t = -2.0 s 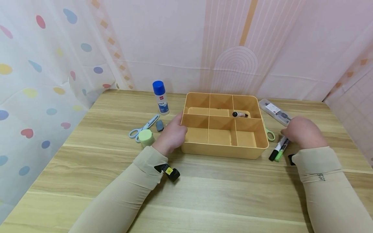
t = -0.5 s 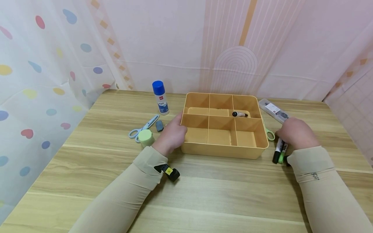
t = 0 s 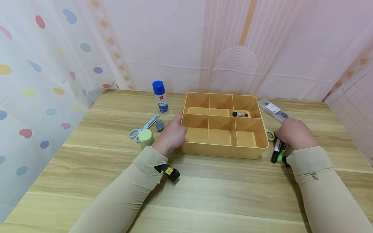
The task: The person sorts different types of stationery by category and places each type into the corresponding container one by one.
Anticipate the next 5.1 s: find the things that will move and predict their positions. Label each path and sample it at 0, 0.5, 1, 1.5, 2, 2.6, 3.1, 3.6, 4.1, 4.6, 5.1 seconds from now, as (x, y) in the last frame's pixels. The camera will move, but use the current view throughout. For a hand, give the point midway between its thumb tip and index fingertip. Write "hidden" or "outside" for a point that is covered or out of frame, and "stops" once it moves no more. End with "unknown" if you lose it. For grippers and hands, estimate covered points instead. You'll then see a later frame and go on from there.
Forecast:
white marker with black cap: (278, 144) (278, 145) (278, 143) (279, 140) (278, 134) (278, 128) (279, 123) (280, 117) (280, 109) (276, 103) hidden
right hand: (271, 136) (271, 136) (271, 132) (271, 128) (270, 120) (272, 111) (274, 105) (276, 99) (277, 94) (274, 92) unknown

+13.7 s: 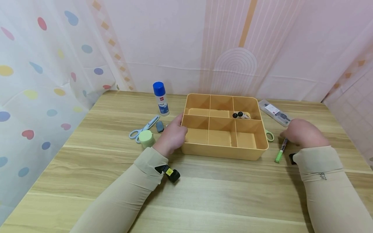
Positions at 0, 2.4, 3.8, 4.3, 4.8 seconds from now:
marker with green cap: (283, 148) hidden (275, 104) (268, 103) (260, 106)

